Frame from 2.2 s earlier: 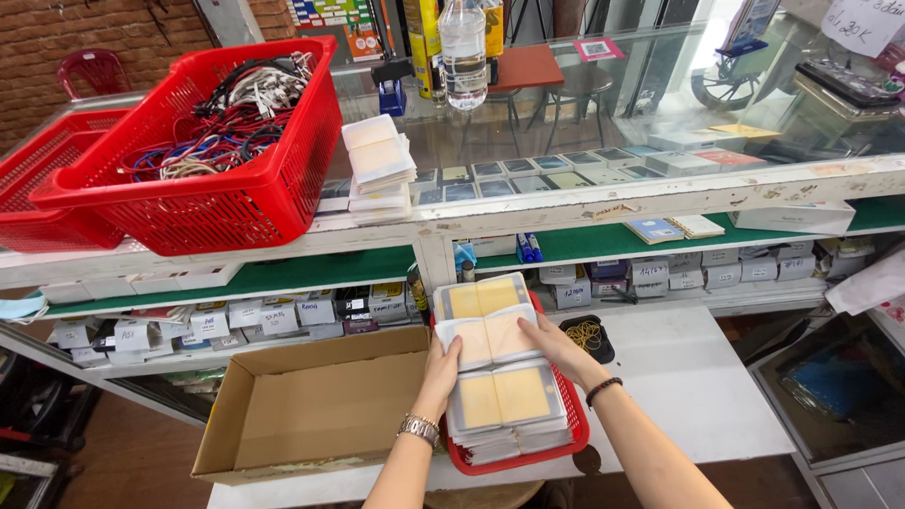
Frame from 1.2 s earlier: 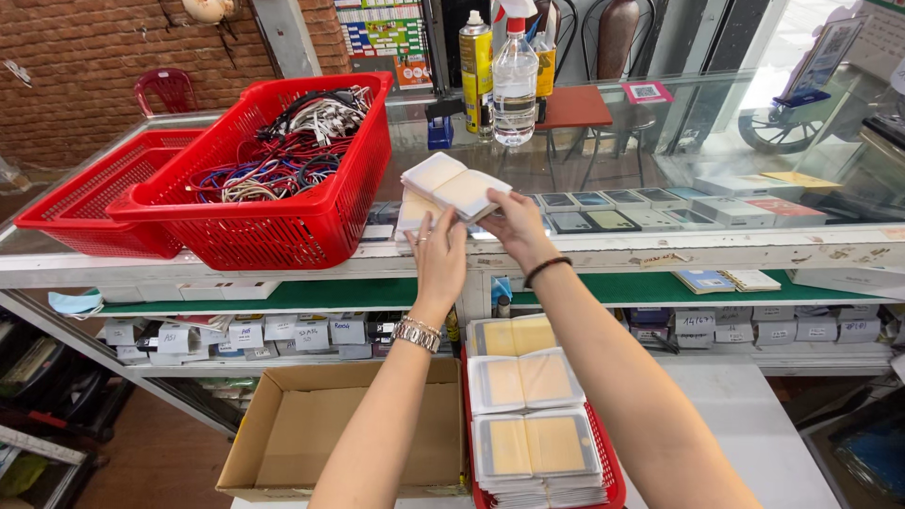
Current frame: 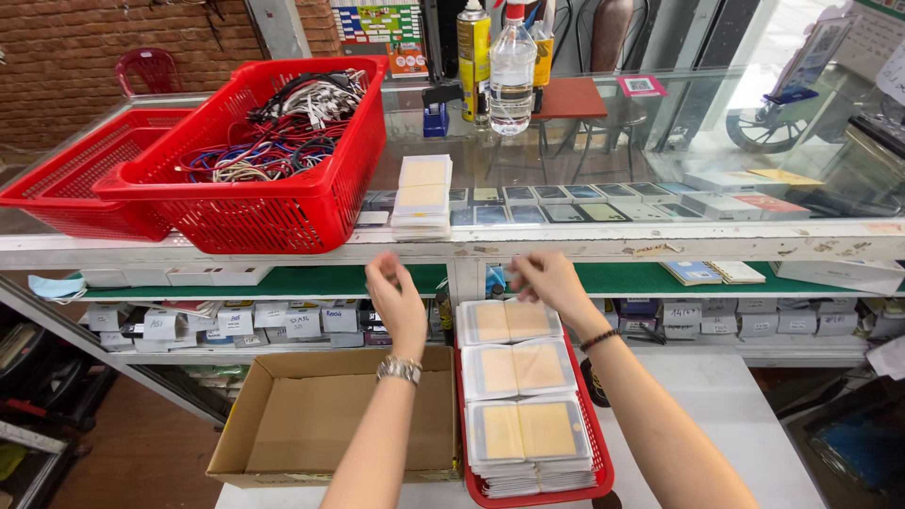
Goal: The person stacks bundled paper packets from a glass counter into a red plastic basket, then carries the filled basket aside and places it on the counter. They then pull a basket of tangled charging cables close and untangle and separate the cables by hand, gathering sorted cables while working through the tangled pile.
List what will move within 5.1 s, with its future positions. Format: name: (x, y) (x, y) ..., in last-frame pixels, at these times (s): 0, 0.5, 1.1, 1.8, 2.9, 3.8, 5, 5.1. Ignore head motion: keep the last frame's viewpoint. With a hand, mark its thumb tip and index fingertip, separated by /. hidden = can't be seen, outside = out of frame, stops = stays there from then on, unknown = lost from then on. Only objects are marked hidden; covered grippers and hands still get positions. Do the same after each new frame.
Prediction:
banded bundle of white and tan packets: (423, 185) (440, 191) (505, 284) (535, 417) stops
banded bundle of white and tan packets: (421, 222) (421, 222) (421, 222) (421, 222) (442, 208) (523, 323) (527, 358) (527, 358)
left hand: (401, 261)/(391, 253) (428, 223)/(426, 211) (432, 283)/(441, 269) (489, 407)/(464, 385) (456, 258)/(437, 198) (453, 337)/(455, 314) (458, 355)/(475, 347) (442, 365)/(442, 356)
right hand: (517, 260)/(510, 273) (477, 192)/(478, 194) (553, 271)/(541, 262) (574, 404)/(587, 379) (508, 247)/(497, 240) (551, 298)/(544, 292) (599, 341)/(575, 339) (599, 349)/(590, 355)

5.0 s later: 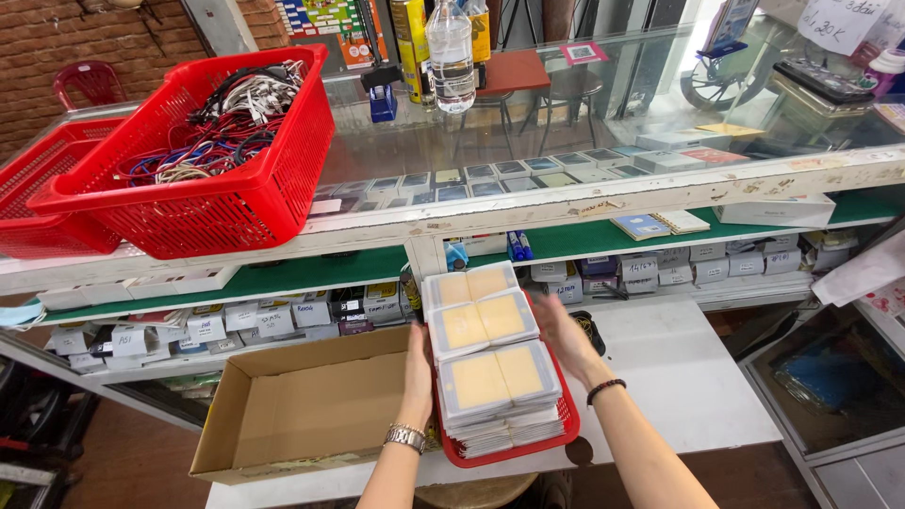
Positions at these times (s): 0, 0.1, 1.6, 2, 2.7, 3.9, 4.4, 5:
banded bundle of white and tan packets: (471, 287) (471, 287) (498, 259) (504, 79) hidden hidden hidden hidden
banded bundle of white and tan packets: (495, 379) (495, 379) (526, 392) (530, 210) (482, 96) (475, 74) stops
banded bundle of white and tan packets: (484, 322) (484, 322) (509, 311) (513, 124) (474, 51) (471, 37) stops
small red plastic basket: (505, 407) (505, 407) (531, 427) (534, 288) (495, 175) (490, 163) stops
large red basket of tangled cables: (201, 153) (201, 153) (201, 153) (201, 153) (201, 153) (201, 153) (193, 157) (236, 210)
left hand: (414, 326)/(434, 318) (401, 337)/(404, 331) (402, 347)/(429, 342) (361, 179)/(399, 188) (402, 171)/(390, 151) (361, 306)/(320, 302) (161, 163)/(177, 172) (284, 326)/(299, 314)
right hand: (546, 297)/(528, 299) (550, 305)/(545, 313) (590, 336)/(584, 328) (603, 191)/(594, 182) (540, 91)/(537, 94) (447, 281)/(437, 284) (409, 263)/(402, 265) (315, 182)/(317, 183)

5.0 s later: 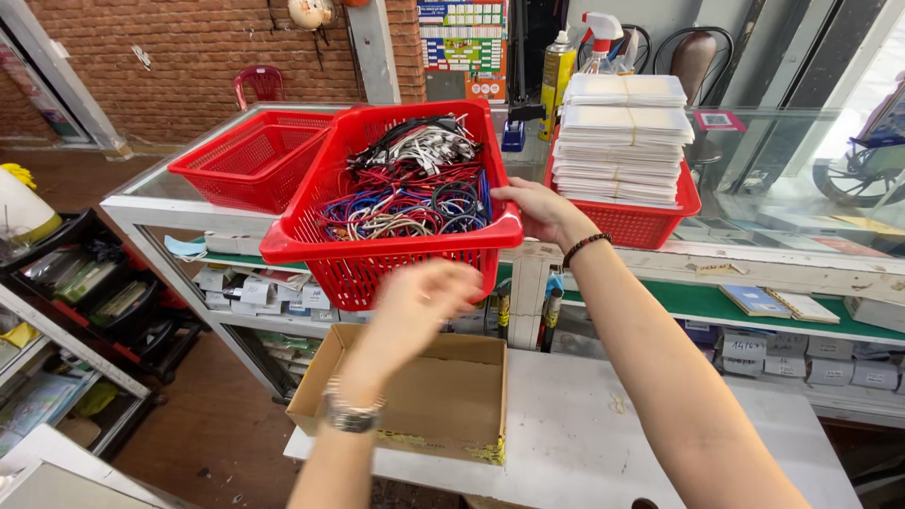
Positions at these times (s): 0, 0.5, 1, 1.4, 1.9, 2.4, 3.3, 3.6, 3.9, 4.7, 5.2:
large red basket of tangled cables: (399, 198) (431, 215) (451, 255) (461, 283) (535, 349) (731, 424) (690, 420) (685, 423) (694, 424) (710, 456) (694, 463)
left hand: (461, 288)/(467, 283) (308, 252)/(314, 246) (358, 250)/(336, 214) (356, 280)/(312, 271) (429, 362)/(387, 346) (570, 464)/(574, 439) (585, 485)/(585, 493) (656, 459)/(638, 471) (572, 343)/(551, 317) (564, 364)/(547, 364) (559, 382)/(545, 379)
right hand: (487, 185)/(481, 187) (559, 209)/(543, 221) (615, 251)/(610, 230) (606, 309)/(632, 272) (711, 405)/(722, 366) outside (800, 366)/(788, 352) (809, 359)/(798, 356) (810, 356)/(800, 356) (870, 405)/(858, 404) (833, 403)/(821, 405)

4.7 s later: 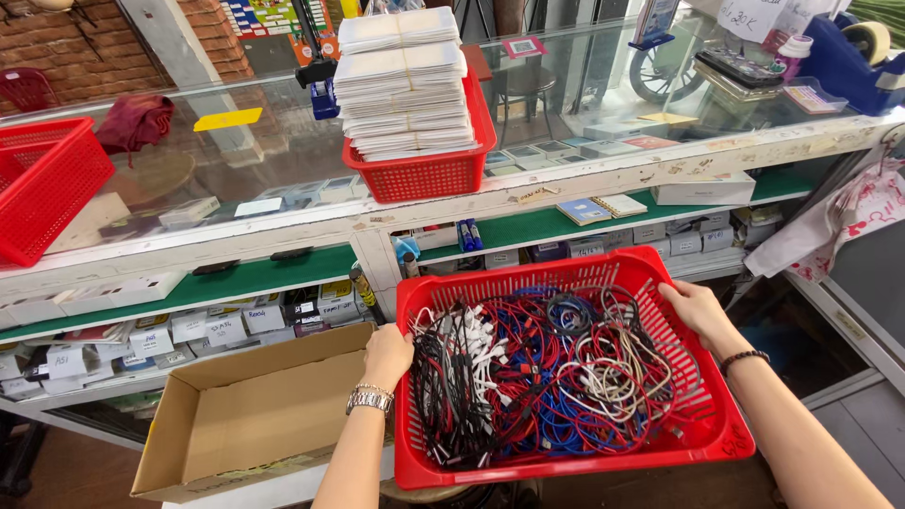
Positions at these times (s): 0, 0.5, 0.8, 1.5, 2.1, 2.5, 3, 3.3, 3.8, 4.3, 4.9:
large red basket of tangled cables: (554, 370) (546, 380) (532, 371) stops
left hand: (413, 333)/(399, 338) (415, 351)/(403, 353) (410, 344)/(398, 348) (401, 341)/(385, 334) (467, 373)/(458, 330) (458, 373)/(458, 328) (450, 366)/(451, 328) (442, 354)/(418, 311) (449, 381)/(417, 322) (441, 373)/(422, 311) (404, 338)/(402, 330)
right hand: (656, 283)/(651, 283) (634, 290)/(630, 293) (614, 272)/(627, 273) (448, 334)/(470, 350) (505, 323)/(515, 313) (510, 329)/(527, 325) (483, 292)/(491, 307) (522, 311)/(539, 300) (467, 351)/(464, 343) (475, 341)/(480, 314) (449, 359)/(432, 347)

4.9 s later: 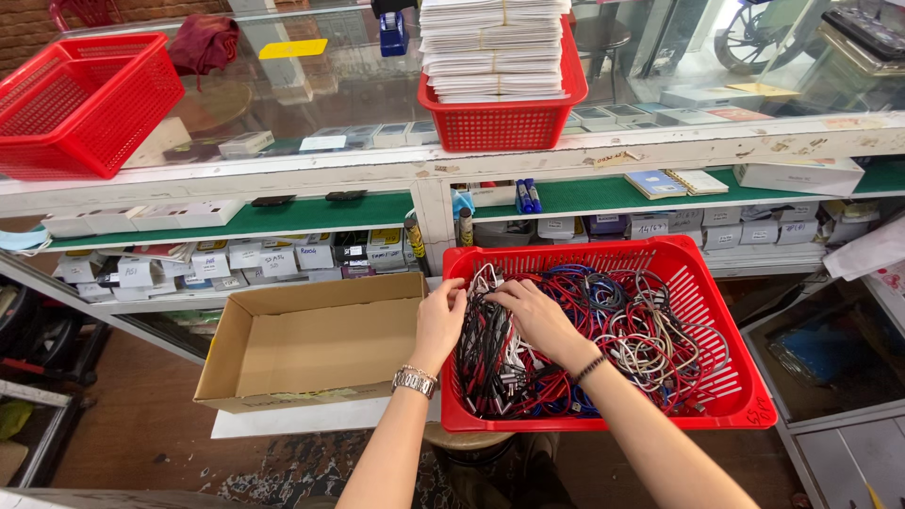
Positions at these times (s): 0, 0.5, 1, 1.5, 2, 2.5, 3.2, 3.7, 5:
bunch of black charging cables: hidden (482, 296) (481, 269) (428, 309) (444, 295) (439, 301) (428, 308) (440, 302) (408, 314)
left hand: (465, 292)/(463, 283) (488, 307)/(507, 340) (460, 246)/(486, 247) (423, 279)/(439, 276) (437, 267)/(457, 258) (434, 274)/(447, 272) (427, 274)/(432, 284) (437, 266)/(453, 270) (407, 281)/(416, 289)
right hand: (510, 318)/(494, 304) (510, 281)/(507, 275) (509, 288)/(513, 284) (499, 287)/(502, 281) (492, 322)/(493, 315) (513, 263)/(520, 258) (504, 327)/(505, 324) (509, 334)/(510, 330) (479, 331)/(476, 332)

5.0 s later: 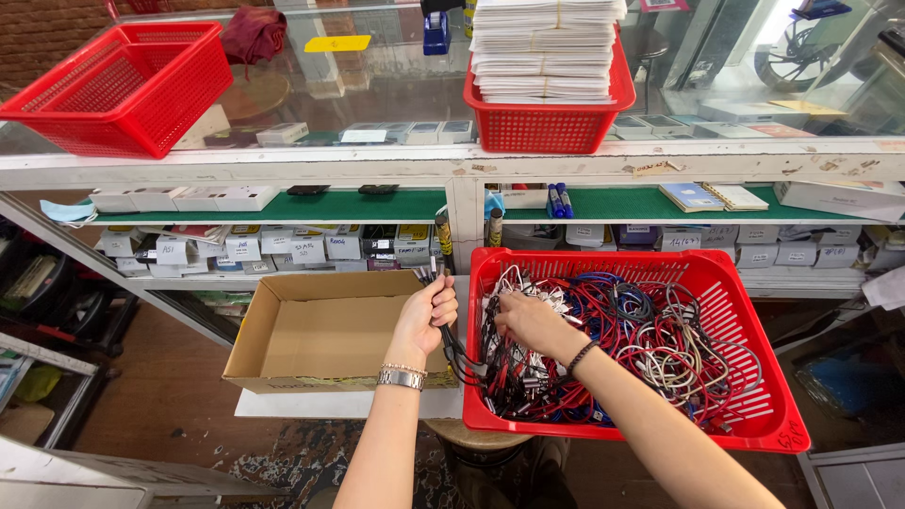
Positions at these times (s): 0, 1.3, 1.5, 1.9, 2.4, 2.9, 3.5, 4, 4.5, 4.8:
bunch of black charging cables: (440, 308) (469, 302) (454, 309) (456, 324) (489, 294) (442, 313) (447, 319) (454, 320) (511, 311) (487, 312)
left hand: (441, 276)/(450, 284) (467, 273)/(480, 275) (452, 274)/(468, 280) (458, 282)/(467, 284) (487, 256)/(507, 253) (444, 277)/(450, 286) (449, 284)/(455, 292) (454, 284)/(460, 292) (508, 286)/(523, 285) (493, 284)/(507, 292)
right hand: (508, 331)/(505, 332) (510, 346)/(517, 330) (527, 289)/(530, 283) (517, 253)/(527, 249) (544, 375)/(549, 371) (525, 331)/(521, 325) (519, 312)/(533, 306) (539, 383)/(525, 362) (520, 283)/(523, 276) (527, 289)/(538, 284)

